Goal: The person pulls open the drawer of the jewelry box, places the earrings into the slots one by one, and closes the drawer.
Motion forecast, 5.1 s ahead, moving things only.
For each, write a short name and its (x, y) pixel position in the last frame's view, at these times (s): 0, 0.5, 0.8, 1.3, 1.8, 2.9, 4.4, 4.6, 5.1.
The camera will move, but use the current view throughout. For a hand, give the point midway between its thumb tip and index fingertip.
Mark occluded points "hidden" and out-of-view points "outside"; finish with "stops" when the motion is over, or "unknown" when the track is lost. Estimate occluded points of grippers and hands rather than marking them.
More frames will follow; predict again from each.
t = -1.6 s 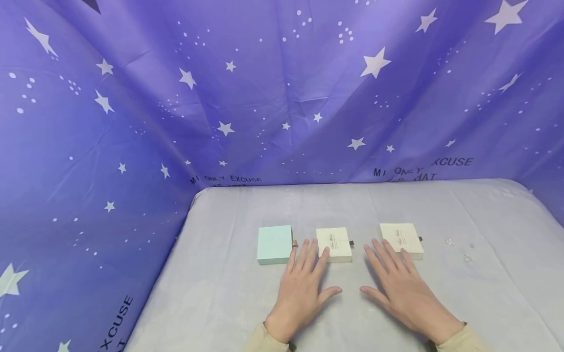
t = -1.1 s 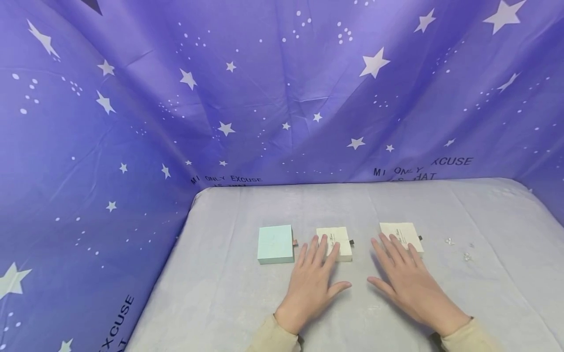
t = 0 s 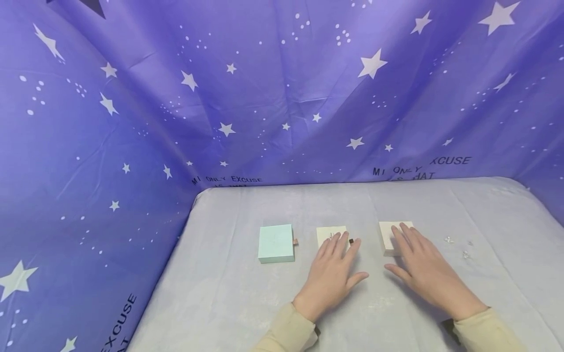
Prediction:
left hand: (371, 257) (378, 254) (381, 253) (389, 251) (396, 248) (399, 247) (399, 245) (400, 243) (401, 240)
right hand: (399, 246) (406, 242) (410, 240) (414, 240) stops

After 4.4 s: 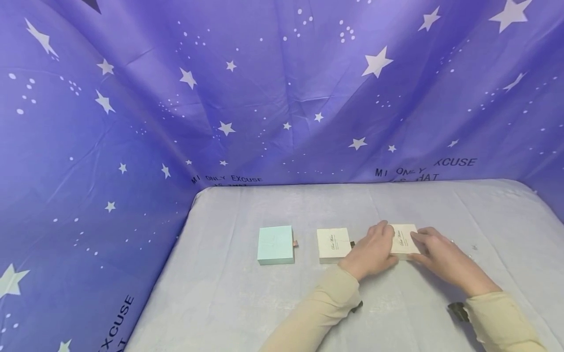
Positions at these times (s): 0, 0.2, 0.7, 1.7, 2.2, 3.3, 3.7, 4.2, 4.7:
cream jewelry box with drawer: (403, 241) (403, 240) (404, 242) (400, 251) (395, 252) (386, 261) (379, 264) (375, 268) (370, 277)
left hand: (402, 248) (403, 246) (404, 243) (400, 253) (395, 255) (386, 265) (379, 267) (375, 272) (373, 282)
right hand: (420, 245) (420, 246) (419, 247) (416, 257) (412, 258) (403, 268) (396, 270) (393, 276) (389, 283)

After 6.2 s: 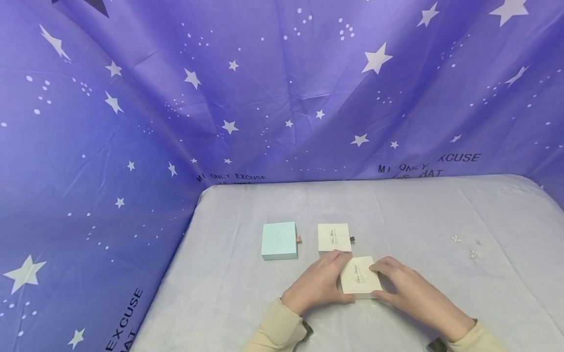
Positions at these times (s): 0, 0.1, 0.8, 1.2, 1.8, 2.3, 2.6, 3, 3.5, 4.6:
right hand: (379, 283) (380, 283) (385, 277) (382, 280) (383, 279) (382, 279) (383, 279) (386, 278) (390, 277) (409, 276)

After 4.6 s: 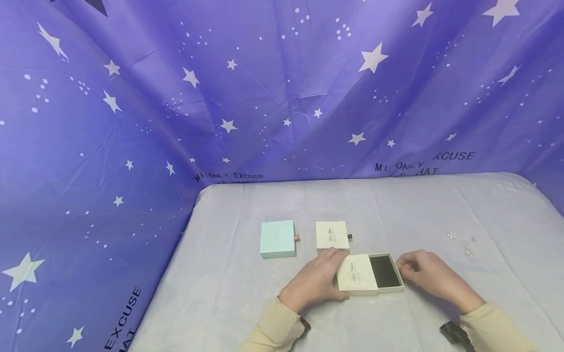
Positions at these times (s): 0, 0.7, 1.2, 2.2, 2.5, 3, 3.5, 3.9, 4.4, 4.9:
right hand: (406, 272) (411, 274) (414, 270) (448, 252) (461, 253) (470, 250) (472, 254) (472, 253) (474, 253) (476, 250)

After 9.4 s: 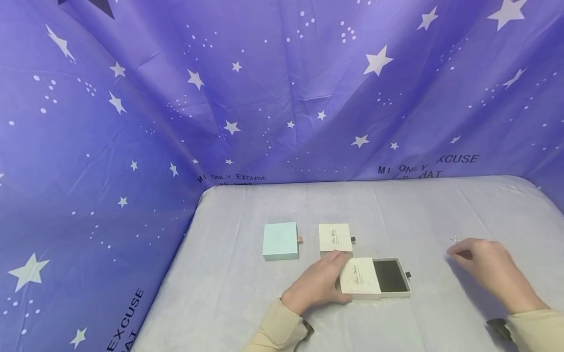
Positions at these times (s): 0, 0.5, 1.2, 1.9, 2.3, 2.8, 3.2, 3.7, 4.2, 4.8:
small silver earring: (449, 255) (431, 257) (414, 261) (401, 263) (393, 268) hidden hidden hidden hidden hidden
right hand: (459, 256) (444, 259) (426, 263) (411, 267) (403, 270) (401, 275) (401, 276) (398, 277) stops

